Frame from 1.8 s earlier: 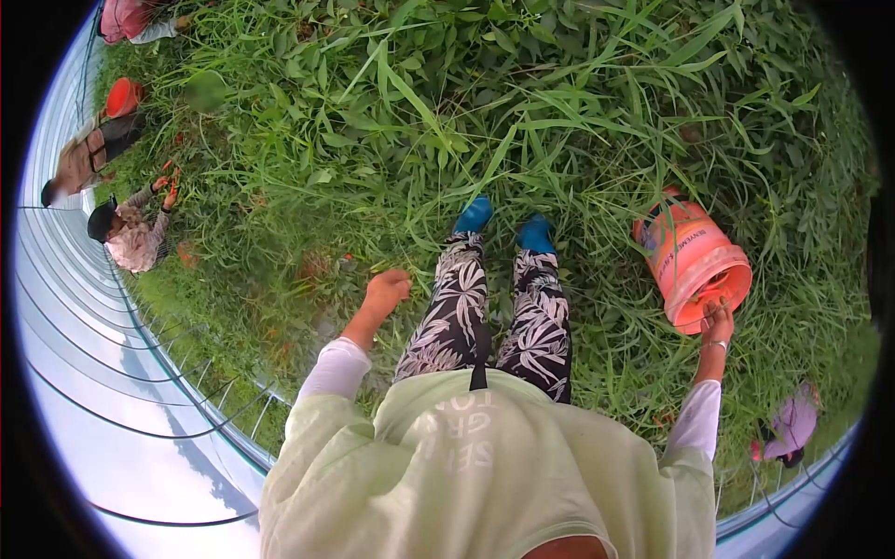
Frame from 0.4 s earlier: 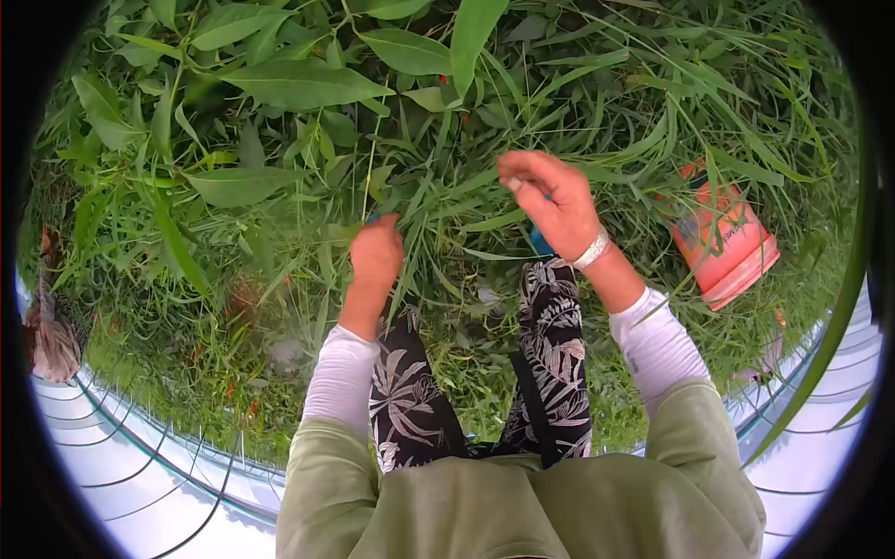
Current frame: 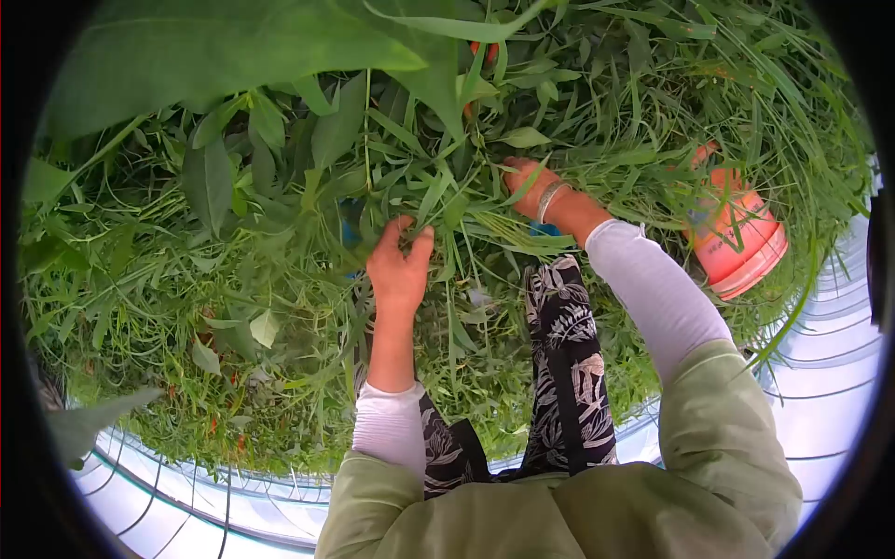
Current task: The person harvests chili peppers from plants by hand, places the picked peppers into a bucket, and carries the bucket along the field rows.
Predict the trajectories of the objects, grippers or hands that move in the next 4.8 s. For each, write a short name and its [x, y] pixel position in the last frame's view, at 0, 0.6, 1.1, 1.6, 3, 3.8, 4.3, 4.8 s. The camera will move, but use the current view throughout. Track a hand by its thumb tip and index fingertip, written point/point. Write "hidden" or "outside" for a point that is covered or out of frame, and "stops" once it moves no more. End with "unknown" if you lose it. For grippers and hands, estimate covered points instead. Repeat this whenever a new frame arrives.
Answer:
bunch of red, orange and yellow chili peppers: [475, 77] [475, 77] [538, 57] [590, 259] [468, 45] [480, 34] [454, 50] [488, 50]
left hand: [424, 237]/[407, 224] [451, 242]/[428, 220] [457, 241]/[432, 215] [461, 237]/[440, 212] [455, 236]/[439, 214] [451, 232]/[442, 216] [452, 225]/[447, 214] [451, 224]/[450, 214]
right hand: [512, 183]/[500, 171] [504, 67]/[516, 59] [517, 95]/[531, 87] [562, 230]/[557, 227] [466, 32]/[465, 27] [464, 53]/[489, 50] [451, 60]/[471, 31] [482, 68]/[497, 55]

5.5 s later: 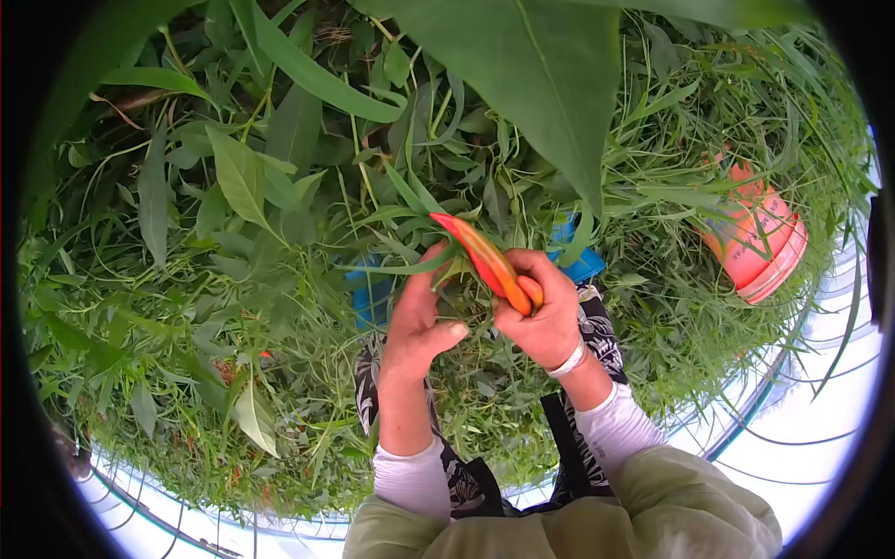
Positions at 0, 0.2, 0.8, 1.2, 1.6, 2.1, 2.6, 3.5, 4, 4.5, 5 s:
bunch of red, orange and yellow chili peppers: [492, 266] [393, 287] [403, 299] [410, 294] [416, 289] [379, 285] [402, 294] [398, 287] [415, 295] [424, 302] [429, 316]
left hand: [453, 315]/[443, 256] [411, 285]/[424, 271] [418, 296]/[419, 289] [414, 287]/[424, 294] [423, 294]/[430, 295] [407, 293]/[419, 296] [416, 294]/[433, 285] [440, 308]/[435, 270] [445, 310]/[430, 279] [444, 319]/[438, 289] [437, 330]/[432, 298]
right hand: [497, 298]/[501, 261] [448, 301]/[448, 269] [590, 196]/[587, 186] [503, 191]/[494, 180] [506, 180]/[499, 167] [487, 158]/[492, 147] [525, 222]/[517, 198] [453, 286]/[451, 265] [428, 134]/[433, 109] [392, 135]/[399, 118] [456, 235]/[459, 212]

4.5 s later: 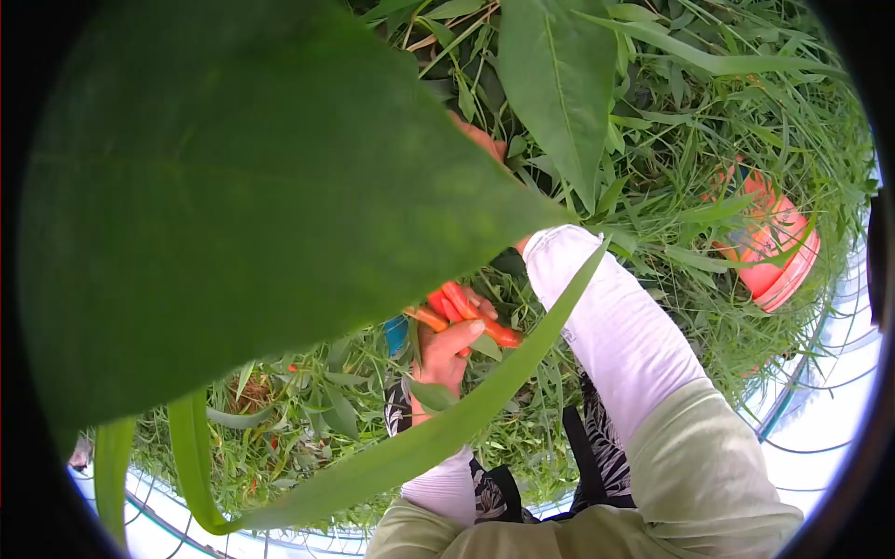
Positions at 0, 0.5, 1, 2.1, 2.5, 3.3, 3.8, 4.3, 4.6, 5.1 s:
bunch of red, orange and yellow chili peppers: [459, 312] [464, 324] [471, 328] [436, 330] [435, 315] [413, 311] [419, 311] [417, 315] [410, 318] [404, 311]
small bunch of red and greenish chili peppers: hidden hidden hidden hidden hidden hidden [449, 153] [433, 162] [452, 182] [512, 246]
left hand: [478, 327]/[471, 299] [471, 337]/[466, 307] [487, 342]/[483, 315] [434, 340]/[437, 309] [431, 329]/[436, 286] [408, 328]/[415, 280] [419, 325]/[429, 282] [412, 332]/[421, 284] [408, 332]/[407, 284] [404, 332]/[388, 272]
right hand: [425, 155]/[431, 139] [490, 248]/[492, 227] [525, 326]/[535, 299] [469, 207]/[460, 190] [535, 215]/[530, 209] [451, 174]/[456, 170] [450, 182]/[457, 171] [445, 188]/[447, 172] [454, 196]/[457, 191] [518, 247]/[511, 230]

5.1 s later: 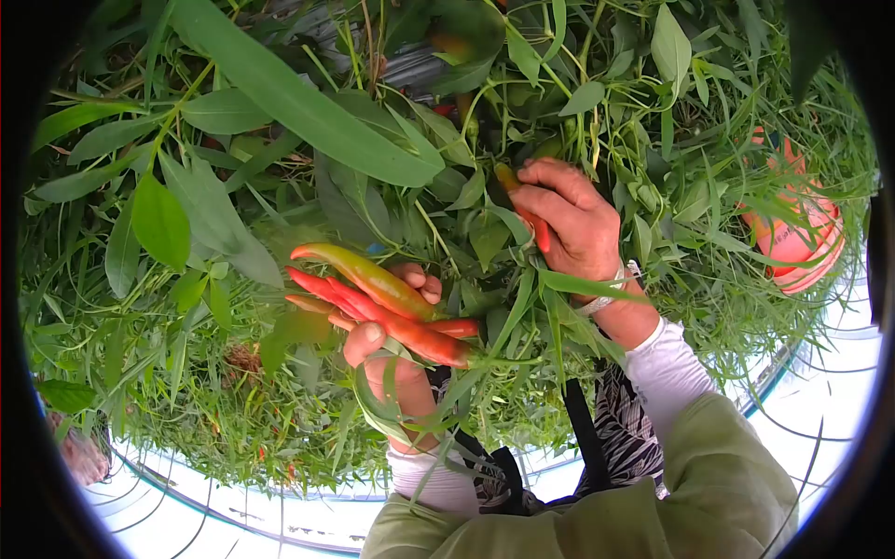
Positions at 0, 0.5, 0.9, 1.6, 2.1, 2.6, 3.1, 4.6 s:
bunch of red, orange and yellow chili peppers: [380, 303] [412, 290] [428, 300] [419, 303] [412, 305] [400, 316] [330, 485] [831, 307]
small bunch of red and greenish chili peppers: [526, 207] [560, 241] [562, 104] [459, 20] [490, 67] [533, 78] [385, 450] hidden
left hand: [380, 334]/[356, 249] [403, 313]/[413, 251] [431, 323]/[441, 261] [427, 324]/[430, 259] [424, 325]/[424, 262] [410, 323]/[407, 257] [388, 462]/[351, 392] [847, 403]/[844, 358]
right hand: [532, 208]/[525, 187] [561, 246]/[547, 231] [598, 102]/[567, 81] [490, 39]/[485, 16] [533, 91]/[531, 65] [540, 114]/[551, 83] [437, 470]/[410, 436] [832, 309]/[828, 290]

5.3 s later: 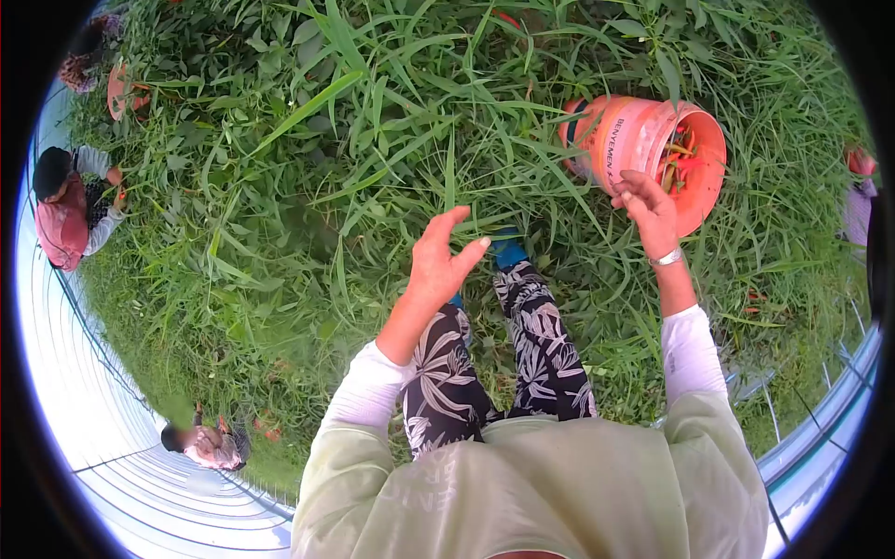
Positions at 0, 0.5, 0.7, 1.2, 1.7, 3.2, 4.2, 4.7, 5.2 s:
bunch of long red chili peppers: hidden hidden hidden [330, 109] [330, 109] [330, 109] [358, 158] [358, 217] [317, 155]
left hand: [482, 242]/[464, 209] [329, 122]/[325, 97] [292, 179]/[290, 169] [378, 214]/[376, 202] [288, 152]/[290, 145] [419, 168]/[404, 159] [429, 159]/[428, 153] [433, 157]/[415, 152] [445, 170]/[427, 156]
right hand: [628, 196]/[624, 175] [544, 236]/[537, 218] [525, 203]/[517, 186] [326, 81]/[318, 63] [366, 143]/[359, 137] [382, 120]/[362, 118] [352, 155]/[342, 139] [360, 185]/[346, 179] [308, 162]/[303, 151]

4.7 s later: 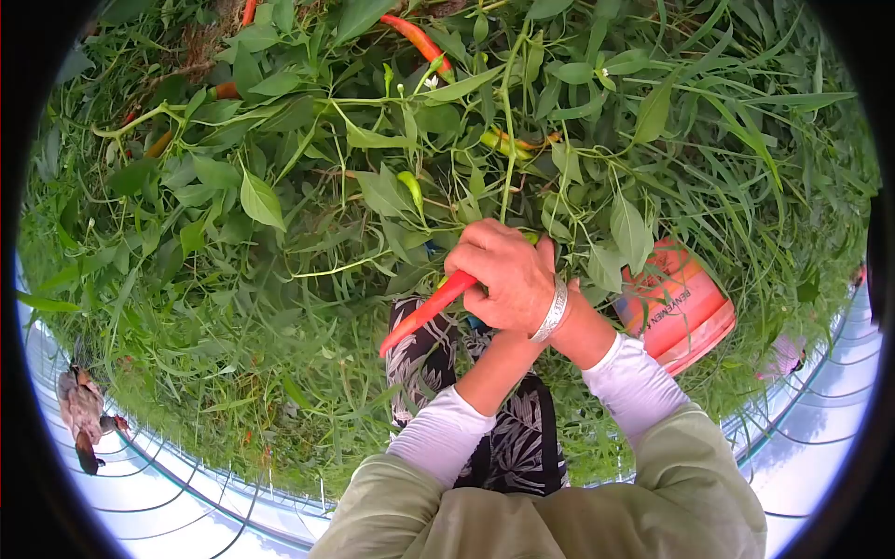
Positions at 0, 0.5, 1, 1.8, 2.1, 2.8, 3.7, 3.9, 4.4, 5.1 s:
bunch of long red chili peppers: [431, 307] [395, 153] [416, 30] [735, 369] [740, 377] hidden hidden hidden hidden hidden
orange-yellow chili pepper: [520, 144] [520, 144] [520, 144] [520, 144] [520, 144] hidden hidden [426, 170] [432, 176] [408, 133]
left hand: [582, 282]/[546, 240] [570, 288]/[549, 247] [571, 288]/[555, 245] [577, 283]/[549, 243] [579, 280]/[547, 235] [586, 285]/[578, 249] [530, 258]/[514, 239] [531, 261]/[521, 243] [545, 272]/[537, 248] [495, 254]/[480, 228]
right hand: [476, 279]/[460, 261] [425, 215]/[424, 180] [432, 60]/[439, 37] [700, 367]/[702, 356] [733, 377]/[726, 377] [472, 175]/[471, 163] [461, 184]/[471, 174] [460, 214]/[460, 189] [439, 257]/[440, 240] [455, 125]/[453, 121]

